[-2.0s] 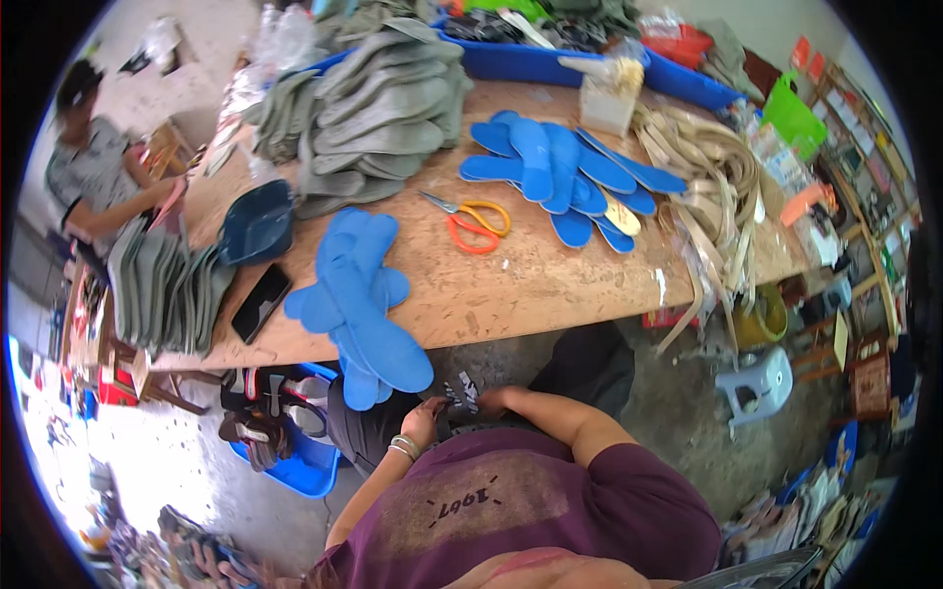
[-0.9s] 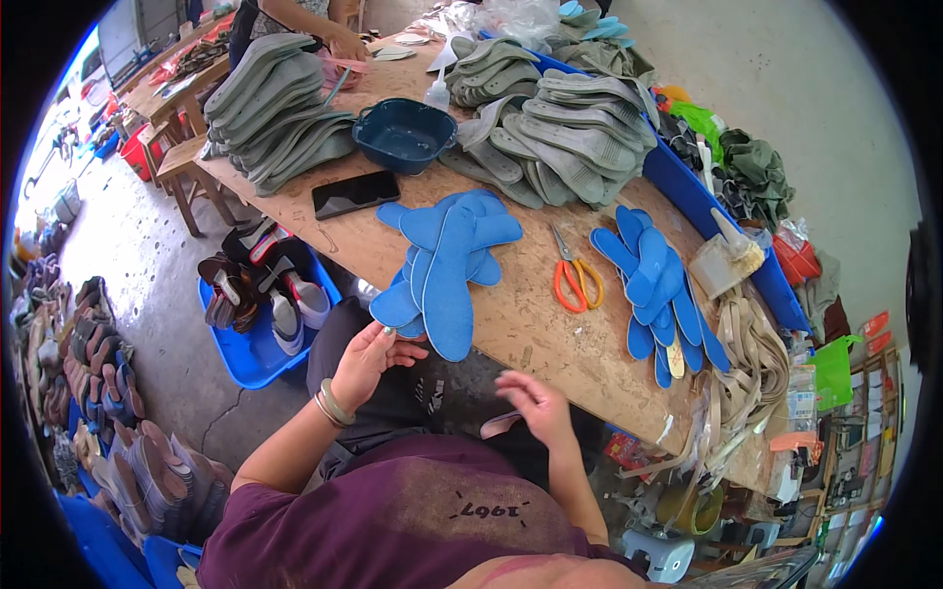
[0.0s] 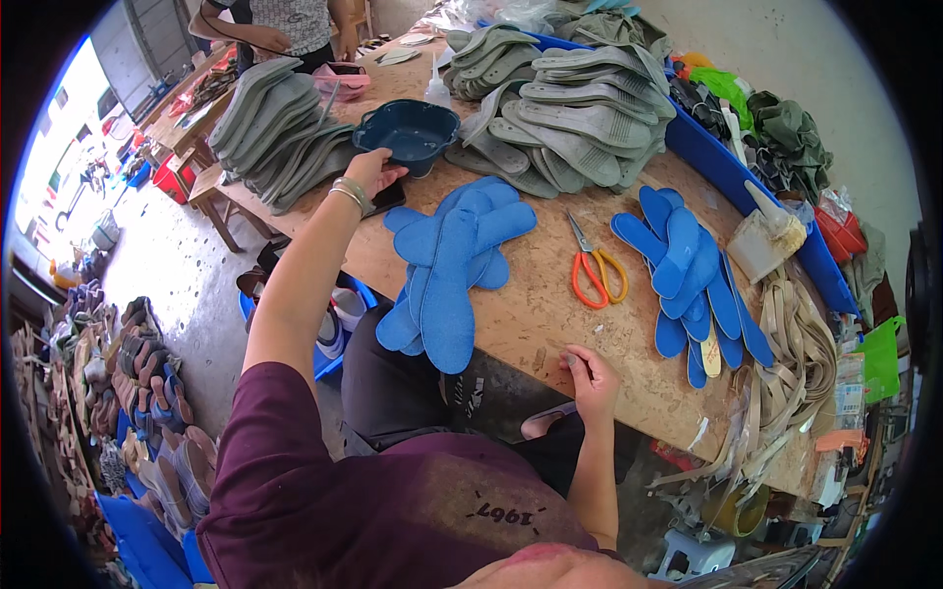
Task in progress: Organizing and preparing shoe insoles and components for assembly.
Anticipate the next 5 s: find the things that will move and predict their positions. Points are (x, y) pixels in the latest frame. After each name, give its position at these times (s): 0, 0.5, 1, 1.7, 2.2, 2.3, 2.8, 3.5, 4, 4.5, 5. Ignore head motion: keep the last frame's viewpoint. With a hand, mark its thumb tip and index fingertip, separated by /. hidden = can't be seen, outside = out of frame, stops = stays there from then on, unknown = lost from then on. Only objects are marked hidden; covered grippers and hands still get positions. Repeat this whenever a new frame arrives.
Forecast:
dark teal plastic basin: (407, 134) (444, 102) (653, 370) (611, 510) hidden hidden hidden hidden hidden hidden hidden
bundle of long beige straps: (781, 361) (781, 361) (781, 361) (781, 361) (781, 361) (781, 361) (781, 361) (800, 380) (797, 380) (800, 361) (799, 353)
left hand: (390, 148)/(393, 157) (404, 148)/(408, 147) (569, 343)/(570, 337) (590, 395)/(618, 360) (586, 409)/(604, 362) (585, 411)/(603, 363) (587, 414)/(603, 365) (580, 416)/(602, 366) (581, 417)/(603, 367) (586, 424)/(603, 373) (590, 428)/(602, 379)
right hand: (573, 357)/(569, 351) (568, 353)/(566, 345) (635, 433)/(639, 403) (612, 535)/(611, 533) (661, 441)/(662, 439) (654, 464)/(660, 464) (777, 515)/(785, 517) (781, 365)/(798, 340) (784, 367)/(808, 355) (802, 283)/(810, 276) (760, 292)/(779, 275)

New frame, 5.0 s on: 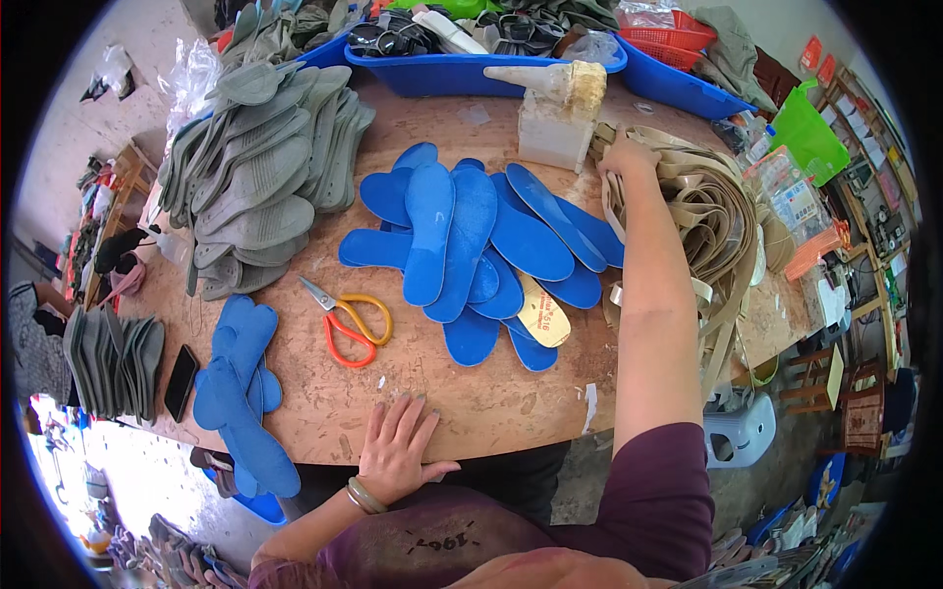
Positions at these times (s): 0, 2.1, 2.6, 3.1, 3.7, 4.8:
bundle of long beige straps: (693, 214) hidden (833, 319) (754, 324) (610, 329) (505, 419)

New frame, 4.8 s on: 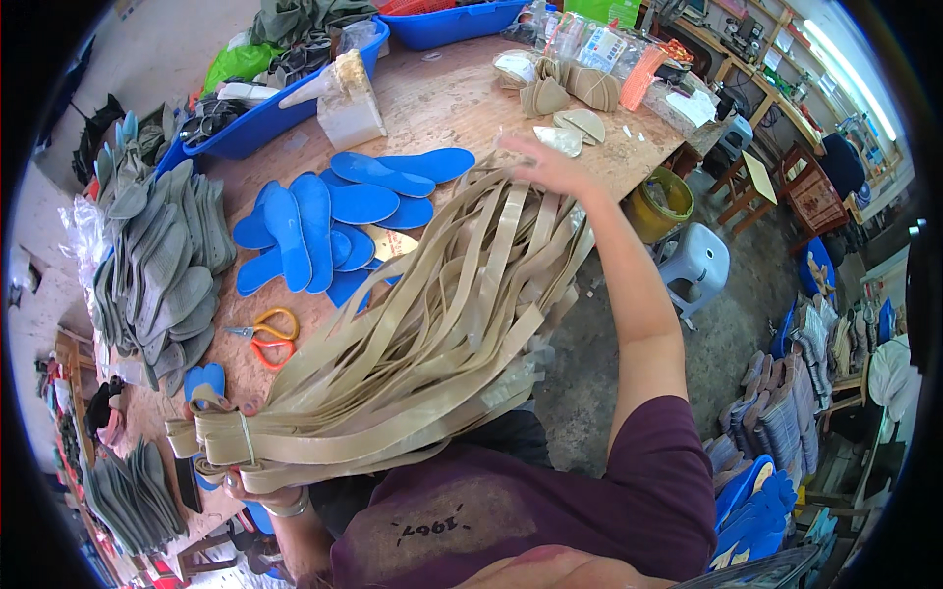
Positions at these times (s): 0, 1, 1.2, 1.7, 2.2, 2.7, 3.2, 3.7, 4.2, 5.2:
bundle of long beige straps: (420, 346) (440, 325) (443, 329) (446, 324) (446, 324) (453, 333) (455, 336) (458, 340) (449, 341) (458, 337)
flat beige pads with clear wrapper: (567, 134) (580, 122) (564, 125) (567, 120) (554, 111) (433, 94) (433, 94) (433, 94) (433, 94) hidden
loose stack of beige pads: (544, 99) (544, 99) (544, 99) (544, 99) (544, 99) (546, 80) (468, 85) (405, 119) stops
single beige pad: hidden hidden hidden hidden hidden hidden hidden (572, 142) (450, 136) hidden
tied bundle of beige pads: (557, 74) (557, 74) (557, 74) (557, 74) (557, 74) (557, 74) (557, 74) (557, 74) (552, 74) (453, 121)
left hand: (219, 479)/(207, 408) (322, 426)/(264, 419) (324, 422)/(280, 408) (319, 420)/(283, 407) (323, 424)/(292, 414) (329, 431)/(305, 422) (338, 432)/(327, 423) (339, 436)/(329, 430) (335, 434)/(321, 426) (342, 424)/(316, 413)
right hand: (511, 163)/(505, 145) (597, 128)/(616, 131) (600, 121)/(599, 129) (581, 129)/(590, 124) (584, 123)/(587, 118) (537, 92)/(562, 73) (523, 87)/(533, 71) (576, 136)/(588, 134) (510, 76)/(538, 50) (547, 107)/(558, 94)

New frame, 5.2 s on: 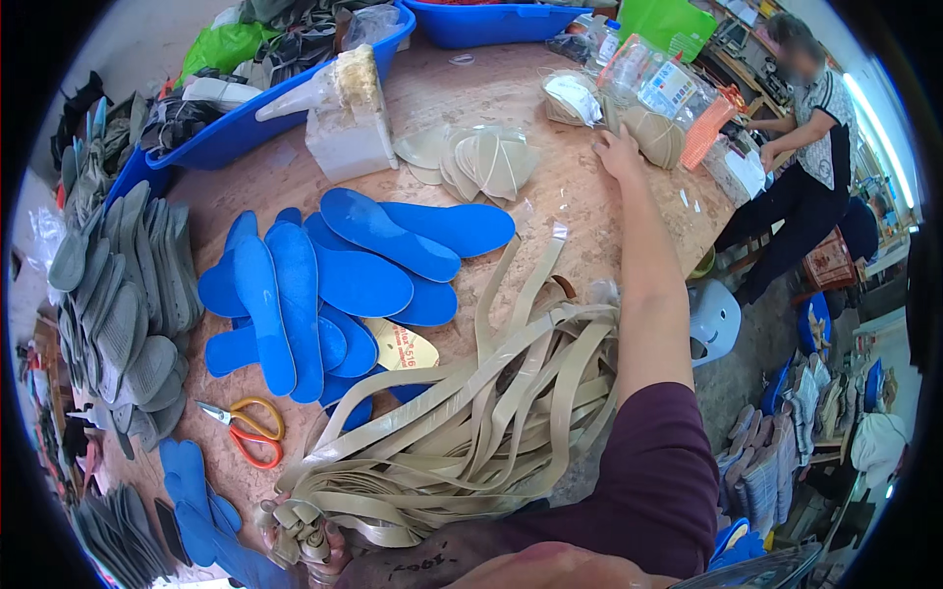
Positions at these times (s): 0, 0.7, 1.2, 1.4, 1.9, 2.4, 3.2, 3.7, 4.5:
bundle of long beige straps: (464, 420) (462, 432) (468, 425) (460, 423) (451, 420) (478, 503) (785, 376) (803, 402) (788, 386)
thin grey-beige pad pieces: (610, 121) (426, 92) stops
large tied bundle of beige pads: (570, 99) (570, 90) (603, 86) (582, 90) (557, 127) stops
white paper slip: (575, 97) (560, 86) (620, 129) (602, 139) (560, 124) stops
left hand: (335, 508)/(307, 496) (343, 518)/(304, 506) (343, 513)/(297, 503) (341, 511)/(291, 501) (312, 521)/(243, 511) outside unknown
right hand: (594, 146)/(607, 131) (552, 108)/(568, 80) (627, 102)/(632, 90) (612, 108)/(614, 91) (552, 208)/(543, 148) outside/(501, 584) (819, 429)/(826, 403) (857, 440)/(855, 435) (870, 433)/(869, 431)

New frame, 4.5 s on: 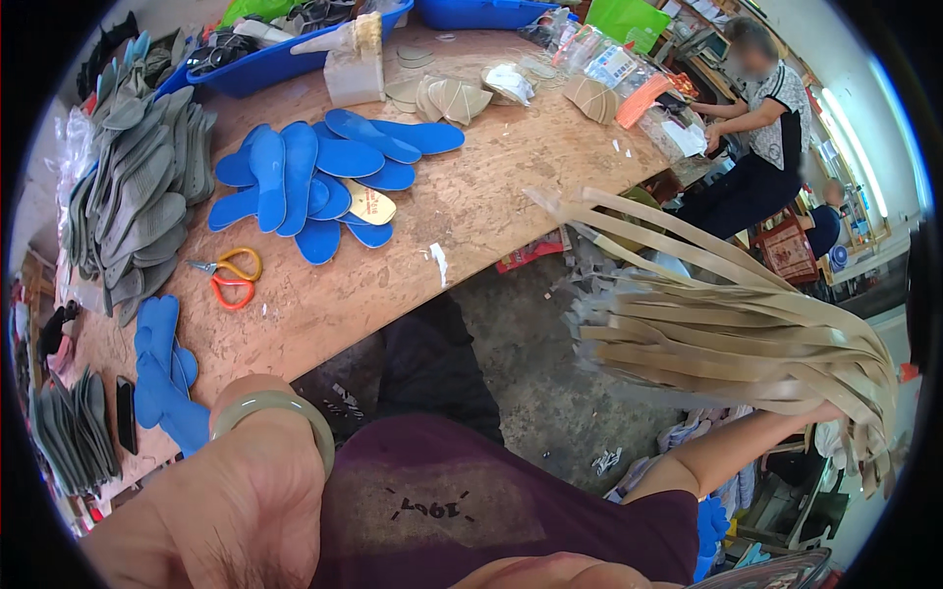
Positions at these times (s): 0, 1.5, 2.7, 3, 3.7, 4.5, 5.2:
bundle of long beige straps: (737, 339) (605, 132) (592, 148) stops
large tied bundle of beige pads: (508, 84) (508, 84) (494, 138) stops
white paper slip: (510, 81) (510, 81) (496, 150) (507, 146) (509, 153) (500, 154) (497, 155)
right hand: (830, 375)/(829, 376) (545, 74)/(565, 46) (512, 173)/(496, 140) (532, 178)/(543, 147) (528, 148)/(522, 135) (520, 154)/(521, 148) (516, 143)/(518, 145)

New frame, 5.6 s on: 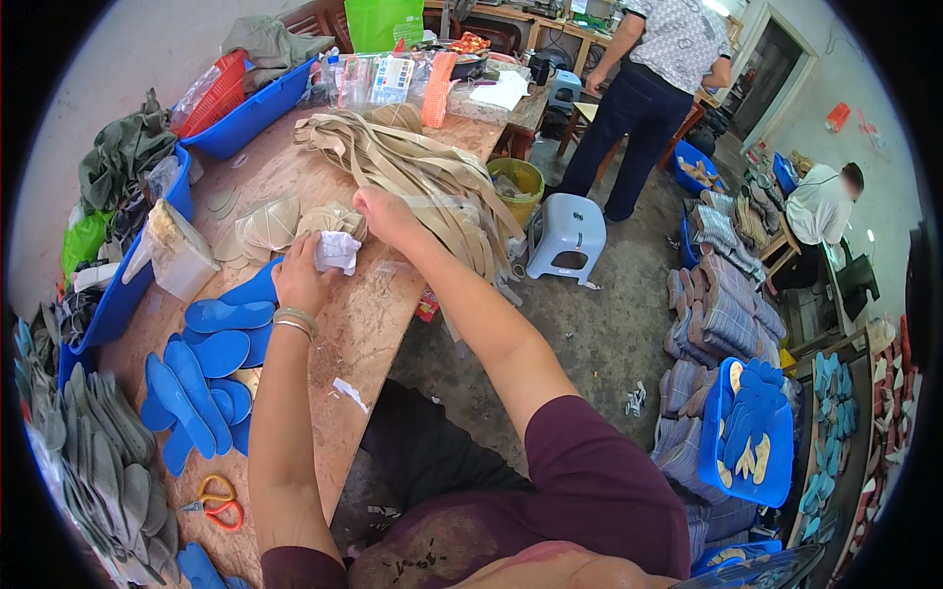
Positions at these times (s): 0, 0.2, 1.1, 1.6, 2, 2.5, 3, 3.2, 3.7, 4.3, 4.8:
white paper slip: (337, 252) (343, 247) (332, 252) (328, 249) (330, 245) (344, 237) (348, 239) (351, 239) (371, 269) (336, 353) (331, 455)
left hand: (333, 274)/(318, 235) (334, 273)/(321, 236) (339, 270)/(323, 233) (336, 266)/(321, 232) (337, 268)/(319, 231) (340, 262)/(329, 230) (340, 261)/(336, 231) (345, 268)/(336, 233) (355, 278)/(335, 225) (343, 384)/(312, 337) (314, 490)/(312, 462)
right hand: (359, 209)/(359, 206) (363, 204)/(360, 203) (345, 249)/(334, 234) (341, 247)/(336, 234) (347, 237)/(345, 232) (361, 207)/(354, 198) (364, 227)/(367, 216) (361, 239)/(368, 227) (378, 263)/(377, 255) (340, 366)/(329, 363) (339, 439)/(329, 433)

